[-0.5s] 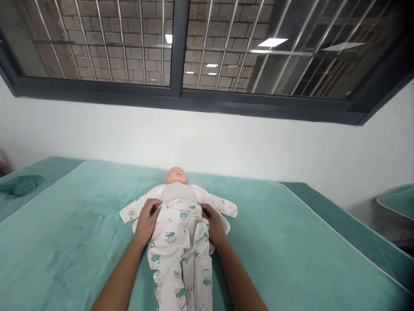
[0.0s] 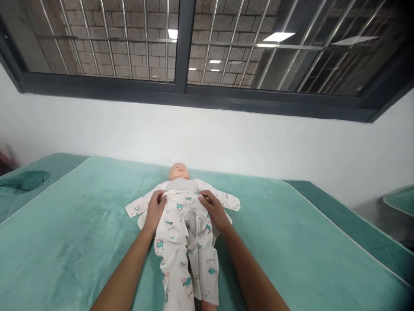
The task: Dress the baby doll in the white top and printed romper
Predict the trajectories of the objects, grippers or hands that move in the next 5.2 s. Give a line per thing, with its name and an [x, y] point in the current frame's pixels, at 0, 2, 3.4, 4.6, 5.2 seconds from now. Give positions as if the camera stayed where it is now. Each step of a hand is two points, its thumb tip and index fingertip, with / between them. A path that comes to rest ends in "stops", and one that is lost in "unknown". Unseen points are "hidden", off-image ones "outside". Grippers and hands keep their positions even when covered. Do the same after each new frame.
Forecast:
left hand: [167, 194]/[166, 195] [172, 213]/[174, 206] [172, 207]/[174, 208] [172, 203]/[176, 202] [170, 203]/[173, 200]
right hand: [200, 196]/[200, 197] [198, 208]/[194, 208] [197, 204]/[195, 197] [198, 202]/[194, 203] [199, 202]/[198, 198]

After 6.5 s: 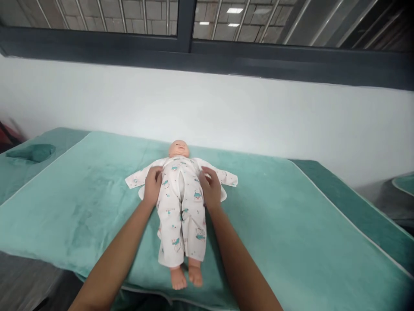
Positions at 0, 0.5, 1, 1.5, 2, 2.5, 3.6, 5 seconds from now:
printed romper: [182, 207] [180, 219] [170, 232] [170, 236] [179, 213] [181, 212] [179, 217] [181, 223]
left hand: [162, 173]/[164, 170] [162, 266]/[168, 251] [163, 291]/[158, 296] [147, 293]/[152, 295] [181, 263]/[191, 250] [187, 264]/[186, 254] [180, 270]/[184, 276] [169, 214]/[174, 206]
right hand: [201, 176]/[200, 173] [191, 276]/[179, 264] [176, 280]/[168, 273] [187, 300]/[177, 296] [198, 253]/[192, 248] [193, 267]/[193, 275] [200, 277]/[197, 280] unknown

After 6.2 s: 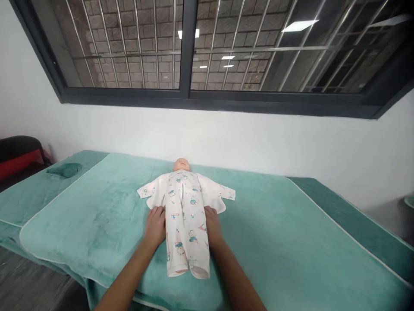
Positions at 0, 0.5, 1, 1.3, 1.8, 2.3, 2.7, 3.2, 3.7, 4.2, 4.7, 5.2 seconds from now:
left hand: [168, 217]/[169, 217] [163, 216]/[166, 220] [155, 214]/[161, 211] [153, 213]/[157, 205] [155, 207]/[152, 201] [155, 207]/[152, 201] [153, 207]/[149, 201] [153, 200]/[148, 196] [183, 189]/[184, 187] [179, 199]/[170, 190] [183, 190]/[189, 187] [175, 211]/[177, 200]
right hand: [199, 217]/[194, 220] [212, 230]/[205, 233] [225, 210]/[228, 207] [221, 207]/[224, 204] [194, 203]/[186, 198] [202, 215]/[197, 214] [195, 186]/[199, 197] [187, 177]/[187, 181] [187, 176]/[185, 175] [183, 176]/[178, 174] [187, 172]/[182, 171] [176, 185]/[174, 180]

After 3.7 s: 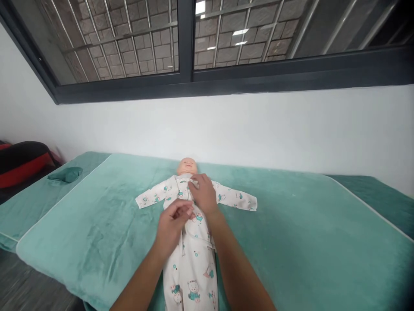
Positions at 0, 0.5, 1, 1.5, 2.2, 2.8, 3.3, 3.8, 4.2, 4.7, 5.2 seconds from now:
left hand: [183, 206]/[185, 201] [181, 214]/[170, 200] [184, 205]/[193, 200] [176, 232]/[177, 217] [169, 233]/[171, 238] [186, 176]/[192, 174] [186, 175]/[188, 178] [189, 173]/[190, 175] [189, 174]/[189, 175] stops
right hand: [191, 183]/[189, 181] [185, 183]/[180, 180] [190, 179]/[184, 177] [177, 196]/[175, 189] [187, 193]/[183, 190] [190, 182]/[196, 183] [193, 176]/[194, 181] [189, 173]/[190, 177] [188, 175]/[190, 176] [188, 181]/[188, 179] [190, 179]/[189, 176]

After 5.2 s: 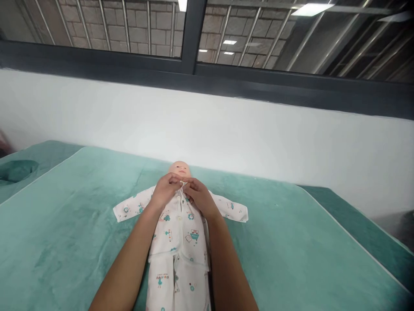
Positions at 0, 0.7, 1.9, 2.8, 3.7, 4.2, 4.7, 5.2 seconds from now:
left hand: [184, 183]/[182, 180] [175, 187]/[179, 190] [179, 200]/[178, 203] [177, 201]/[177, 201] [179, 202]/[176, 198] [176, 202]/[174, 198] [177, 199]/[175, 198] [175, 201]/[178, 195]
right hand: [184, 187]/[182, 183] [177, 198]/[183, 202] [177, 204]/[179, 206] [178, 205]/[178, 204] [177, 216]/[175, 205] [179, 208]/[177, 200] [179, 209]/[177, 202] [181, 209]/[181, 201]

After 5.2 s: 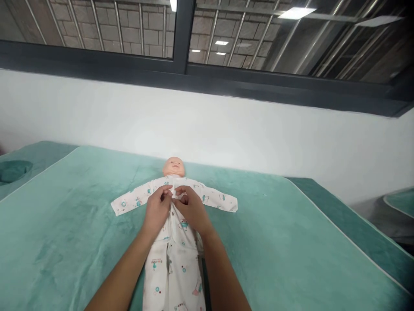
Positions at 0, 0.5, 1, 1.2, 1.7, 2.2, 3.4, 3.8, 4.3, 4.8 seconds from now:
right hand: [176, 200]/[176, 193] [177, 196]/[177, 192] [177, 195]/[178, 193] [177, 195]/[179, 193] [178, 194]/[183, 192] [179, 194]/[184, 192] [176, 197]/[177, 201] [178, 192]/[177, 195] stops

